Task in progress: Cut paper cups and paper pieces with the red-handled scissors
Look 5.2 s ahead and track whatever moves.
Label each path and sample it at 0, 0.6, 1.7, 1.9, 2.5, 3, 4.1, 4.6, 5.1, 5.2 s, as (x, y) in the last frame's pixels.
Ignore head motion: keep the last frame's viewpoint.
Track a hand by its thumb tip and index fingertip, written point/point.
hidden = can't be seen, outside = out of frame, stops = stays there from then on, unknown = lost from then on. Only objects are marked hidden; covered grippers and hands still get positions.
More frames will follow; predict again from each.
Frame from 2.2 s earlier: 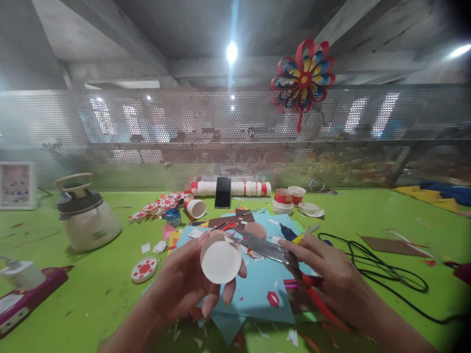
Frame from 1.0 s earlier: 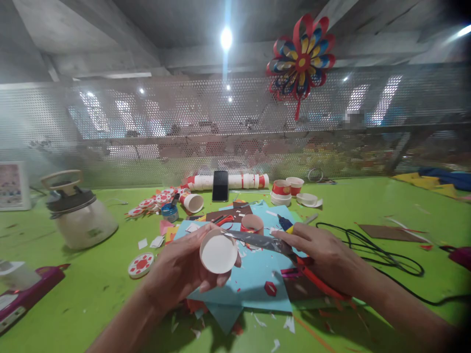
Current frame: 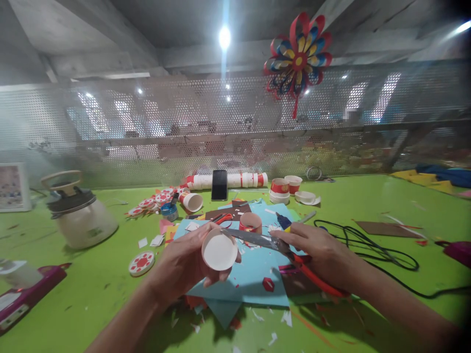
red-handled scissors: (287, 250) (287, 251) (289, 252) (289, 251) (290, 251) (291, 252) (300, 238) (277, 245) stops
white paper cup bottom: (219, 250) (220, 249) (221, 249) (222, 250) (222, 251) (221, 251) (229, 252) (243, 259) stops
left hand: (211, 231)/(223, 243) (211, 230)/(225, 244) (214, 230)/(228, 241) (212, 229)/(227, 242) (213, 233)/(230, 237) (212, 231)/(227, 239) (223, 239)/(237, 235) (247, 275)/(256, 248) (249, 271)/(256, 248) (250, 271)/(255, 247)
right hand: (288, 255)/(272, 237) (283, 261)/(273, 239) (286, 262)/(273, 239) (285, 262)/(272, 237) (289, 262)/(273, 238) (291, 262)/(276, 239) (288, 243)/(277, 226) (259, 259)/(244, 235) (258, 259)/(251, 246) (260, 260)/(251, 243)

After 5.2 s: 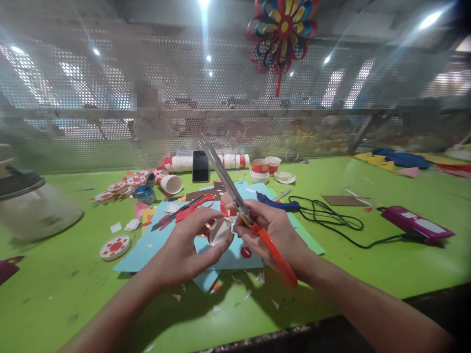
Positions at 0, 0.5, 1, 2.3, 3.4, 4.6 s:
red-handled scissors: (249, 218) (261, 203) (249, 234) stops
white paper cup bottom: (221, 231) (217, 230) (185, 198) stops
left hand: (227, 242)/(233, 221) (224, 236)/(225, 219) (194, 208)/(184, 186) (189, 208)/(178, 182) stops
right hand: (237, 231)/(229, 216) (243, 215)/(240, 200) (237, 240)/(232, 233) (265, 236)/(242, 215) (260, 235)/(238, 217) (260, 236)/(239, 223)

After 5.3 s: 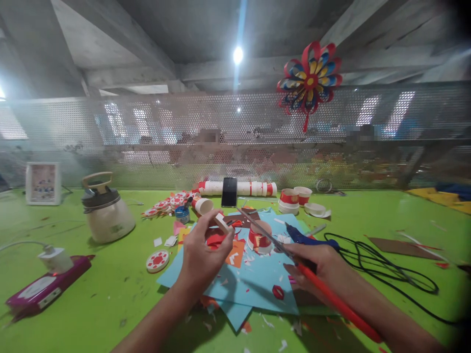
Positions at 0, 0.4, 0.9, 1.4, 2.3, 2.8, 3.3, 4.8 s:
red-handled scissors: (302, 267) (300, 258) (308, 240) (317, 256) (283, 239) (276, 239) (277, 237) (281, 282)
white paper cup bottom: (222, 223) (223, 222) (225, 225) (232, 229) (249, 244) (251, 252) (253, 254) (223, 225)
left hand: (231, 233)/(222, 213) (231, 231)/(223, 210) (229, 227)/(219, 215) (238, 241)/(222, 222) (257, 266)/(240, 219) (241, 237)/(263, 242) (245, 244)/(264, 241) (216, 219)/(225, 208)
right hand: (289, 272)/(274, 264) (290, 252)/(275, 239) (305, 235)/(299, 224) (308, 247)/(311, 239) (260, 240)/(257, 222) (256, 248)/(256, 226) (257, 246)/(257, 229) (273, 286)/(272, 301)

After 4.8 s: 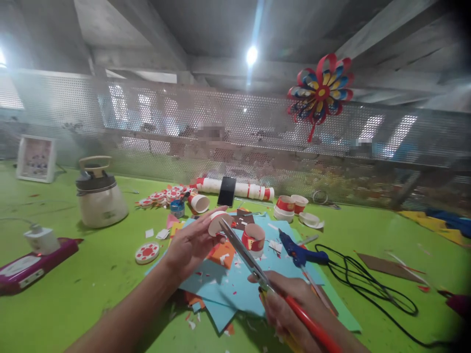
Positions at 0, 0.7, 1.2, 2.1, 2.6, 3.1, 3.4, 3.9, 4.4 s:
left hand: (212, 218)/(223, 208) (216, 223)/(227, 214) stops
right hand: (264, 293)/(259, 307) (249, 302)/(252, 301) (250, 307)/(248, 298) (252, 299)/(259, 307) (253, 292)/(252, 302) (277, 278)/(260, 304) (269, 283)/(259, 286) (271, 295)/(255, 282) (270, 300)/(253, 288)

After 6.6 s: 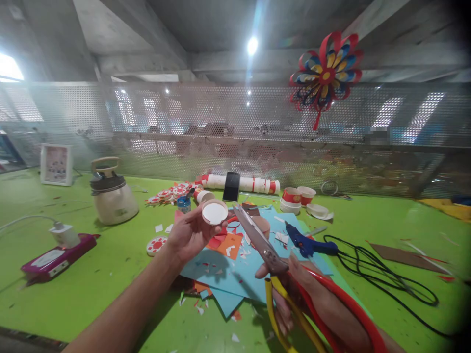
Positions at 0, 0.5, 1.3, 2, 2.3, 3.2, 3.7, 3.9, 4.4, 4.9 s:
red-handled scissors: (281, 270) (278, 273) (274, 274) (271, 278) (272, 279) (274, 279) (274, 278) (273, 278) (277, 278) (280, 279)
white paper cup bottom: (215, 212) (213, 209) (221, 214) (223, 212) (223, 212) (223, 212) stops
left hand: (206, 205)/(221, 203) (208, 206)/(221, 200) (220, 214)/(223, 200) (226, 223)/(225, 201) (226, 224)/(225, 202) (227, 223)/(227, 203) (227, 222)/(226, 204) (226, 223)/(226, 205) (227, 223)/(228, 206) (230, 224)/(228, 206)

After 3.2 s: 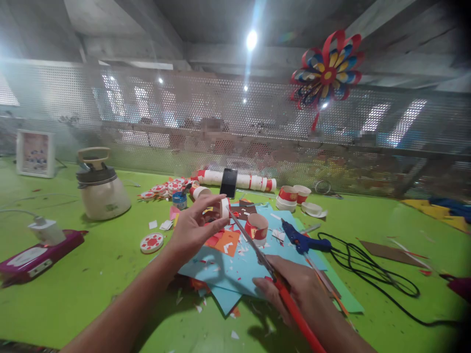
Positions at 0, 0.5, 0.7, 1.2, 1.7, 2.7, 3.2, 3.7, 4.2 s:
red-handled scissors: (275, 277) (275, 276) (275, 275) (278, 276) (281, 276) (282, 273) (283, 275) (288, 276) (292, 263)
white paper cup bottom: (224, 209) (225, 209) (225, 209) (226, 211) (226, 212) (225, 211) (226, 213) (229, 219) (223, 215)
left hand: (229, 220)/(229, 199) (228, 219)/(228, 201) (227, 220)/(227, 202) (229, 220)/(229, 203) (232, 222)/(229, 203) (230, 222)/(229, 202) (232, 222)/(230, 204) (231, 222)/(234, 208) (218, 214)/(227, 200)
right hand: (257, 279)/(260, 282) (260, 277)/(259, 280) (259, 277)/(255, 268) (264, 275)/(261, 257) (264, 277)/(262, 260) (265, 279)/(265, 256) (266, 278)/(264, 258) (270, 275)/(268, 277) (288, 275)/(278, 264)

